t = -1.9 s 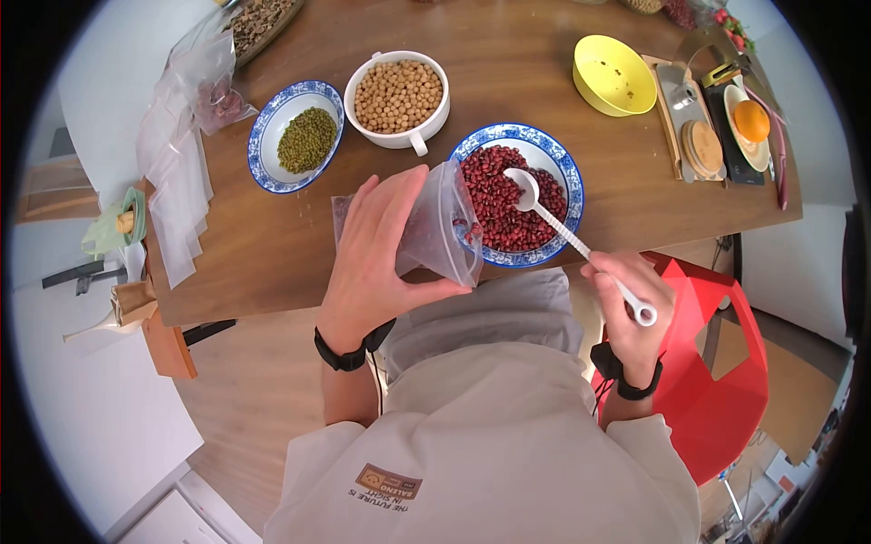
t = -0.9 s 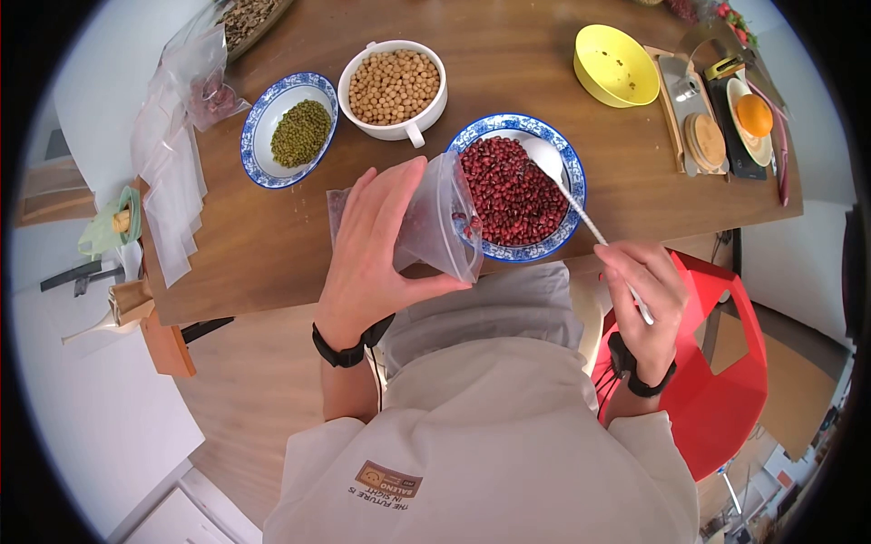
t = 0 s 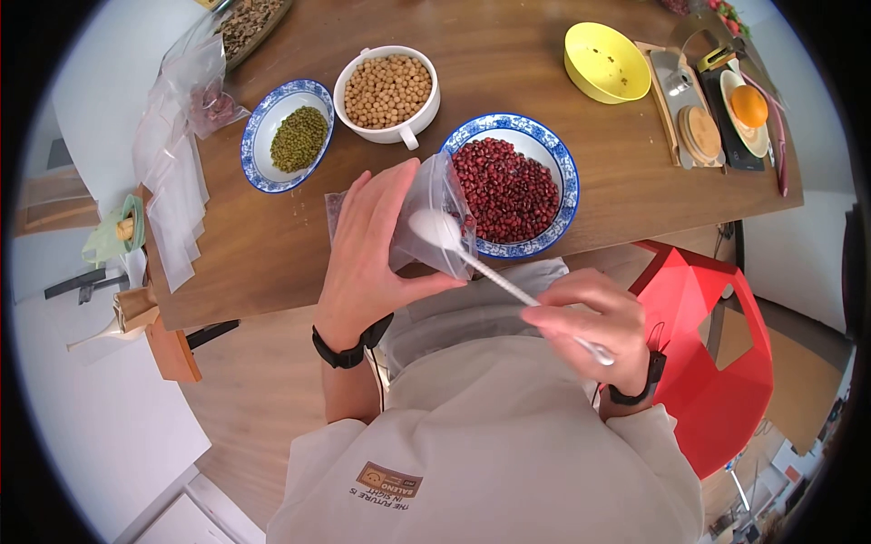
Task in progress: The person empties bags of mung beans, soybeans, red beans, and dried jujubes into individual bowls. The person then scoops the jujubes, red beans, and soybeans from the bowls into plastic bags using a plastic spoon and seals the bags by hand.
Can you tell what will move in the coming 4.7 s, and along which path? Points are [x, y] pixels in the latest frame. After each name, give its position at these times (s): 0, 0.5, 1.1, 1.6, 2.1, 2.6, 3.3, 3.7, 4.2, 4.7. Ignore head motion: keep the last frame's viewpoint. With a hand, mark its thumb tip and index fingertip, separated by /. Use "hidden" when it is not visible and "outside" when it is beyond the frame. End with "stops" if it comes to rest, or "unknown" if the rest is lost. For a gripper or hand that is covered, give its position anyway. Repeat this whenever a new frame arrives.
white plastic spoon: [504, 283] [567, 222] [518, 279] [582, 213] [563, 220] [501, 284] [570, 222] [527, 276] [584, 215] [569, 221]
right hand: [546, 318]/[534, 306] [593, 260]/[589, 242] [559, 306]/[551, 289] [606, 266]/[601, 248] [596, 260]/[593, 234] [543, 324]/[532, 312] [599, 254]/[593, 233] [567, 304]/[561, 280] [607, 262]/[603, 245] [606, 259]/[599, 236]

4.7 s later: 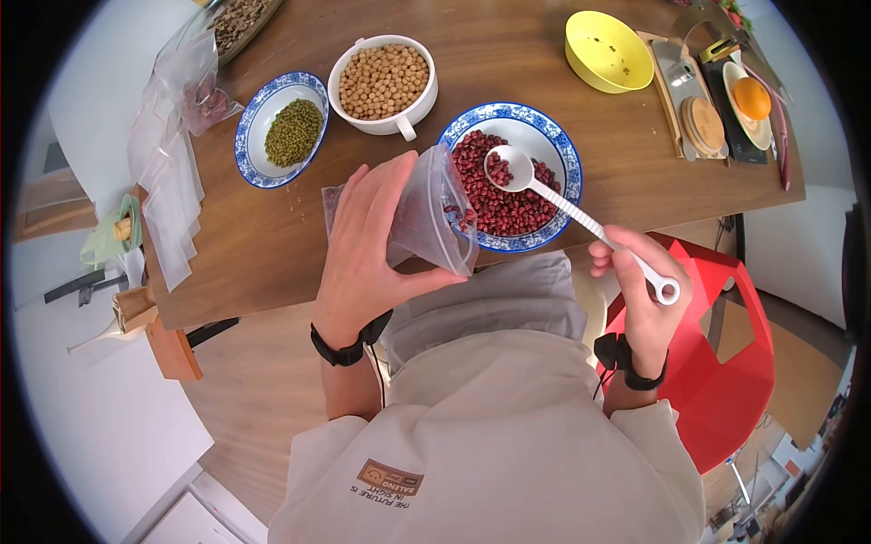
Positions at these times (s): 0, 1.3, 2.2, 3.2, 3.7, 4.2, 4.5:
white plastic spoon: [573, 214] [565, 222] [561, 219] [571, 229] [570, 215] [506, 284] [568, 228]
right hand: [611, 253]/[604, 229] [605, 260]/[601, 239] [591, 258]/[583, 239] [603, 277]/[598, 260] [596, 249]/[593, 228] [545, 321]/[532, 308] [602, 281]/[595, 269]

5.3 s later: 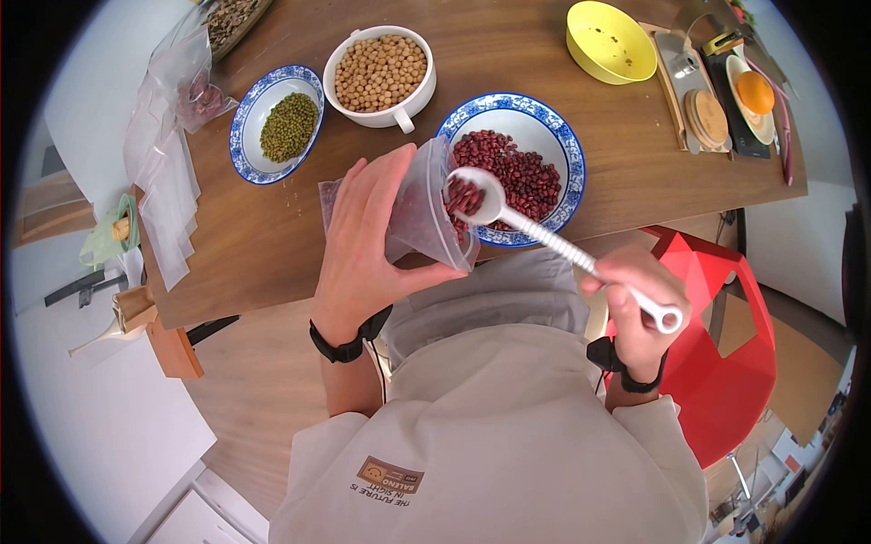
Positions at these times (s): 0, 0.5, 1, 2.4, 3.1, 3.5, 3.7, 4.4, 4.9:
white plastic spoon: [555, 243] [585, 219] [575, 211] [593, 217] [584, 194] [589, 201] [595, 206] [570, 244] [579, 248]
clear plastic zip bag: [411, 207] [411, 207] [411, 208] [422, 211] [263, 253] [266, 243] [269, 237] [448, 193] [407, 195]
right hand: [597, 283]/[593, 266] [611, 274]/[605, 256] [606, 247]/[605, 228] [626, 256]/[622, 241] [623, 235]/[615, 219] [624, 241]/[617, 224] [628, 245]/[620, 227] [588, 280]/[584, 266] [602, 282]/[596, 273]

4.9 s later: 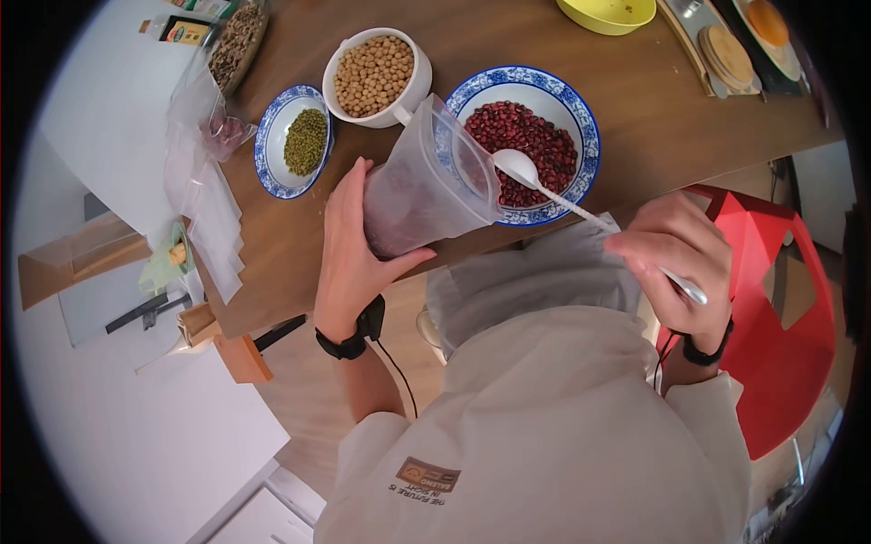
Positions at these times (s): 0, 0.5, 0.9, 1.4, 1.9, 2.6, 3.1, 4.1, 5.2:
white plastic spoon: [593, 220] [593, 200] [610, 188] [601, 162] [557, 196] [610, 153] [601, 156] [584, 167] [612, 154]
left hand: [429, 252]/[364, 158] [399, 247]/[345, 165] [400, 262]/[333, 165] [209, 161]/[213, 137] [179, 173]/[200, 187] [188, 180]/[197, 189] stops
right hand: [626, 256]/[614, 246] [622, 243]/[613, 228] [637, 238]/[628, 223] [638, 199]/[631, 178] [637, 265]/[617, 223] [653, 211]/[645, 194] [664, 206]/[651, 173] [622, 211]/[614, 187] [658, 206]/[645, 187]

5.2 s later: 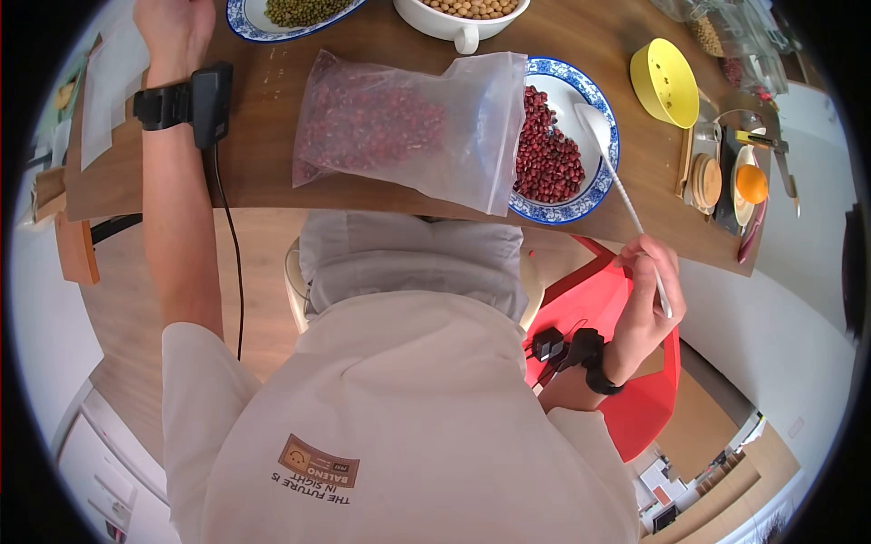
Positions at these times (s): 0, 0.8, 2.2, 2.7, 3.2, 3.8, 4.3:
white plastic spoon: [626, 201] [582, 205] [534, 204] [617, 201] [610, 199] [612, 209] [591, 193]
right hand: [643, 258]/[638, 240] [640, 285]/[621, 245] [577, 281]/[569, 251] [631, 253]/[631, 232] [652, 269]/[638, 232] [631, 280]/[624, 260] [618, 245]/[615, 218]

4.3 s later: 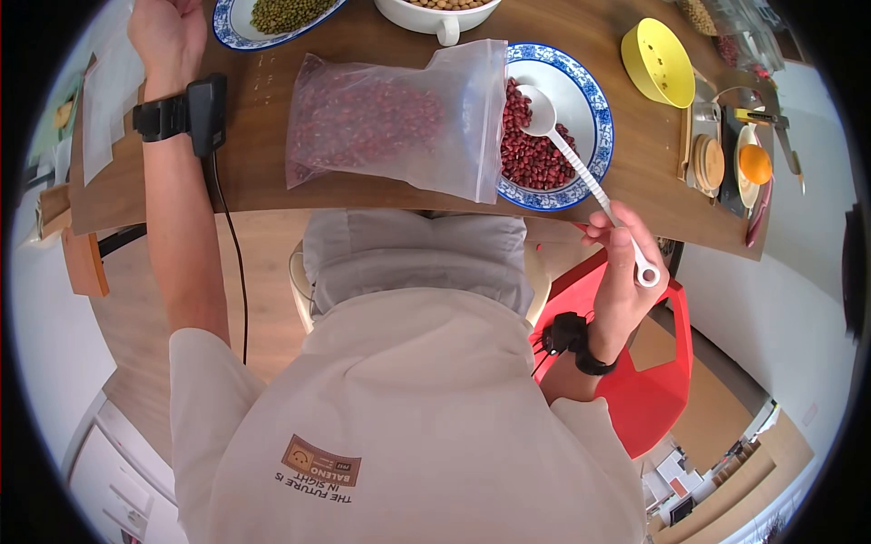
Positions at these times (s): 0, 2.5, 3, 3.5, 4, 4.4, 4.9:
white plastic spoon: [587, 177] [618, 195] [598, 182] [562, 211] [542, 218] [624, 207] [588, 185]
right hand: [617, 229]/[613, 202] [633, 246]/[631, 229] [637, 237]/[625, 210] [596, 286]/[586, 260] [583, 283]/[574, 263] [651, 271]/[644, 251] [606, 232]/[607, 209]

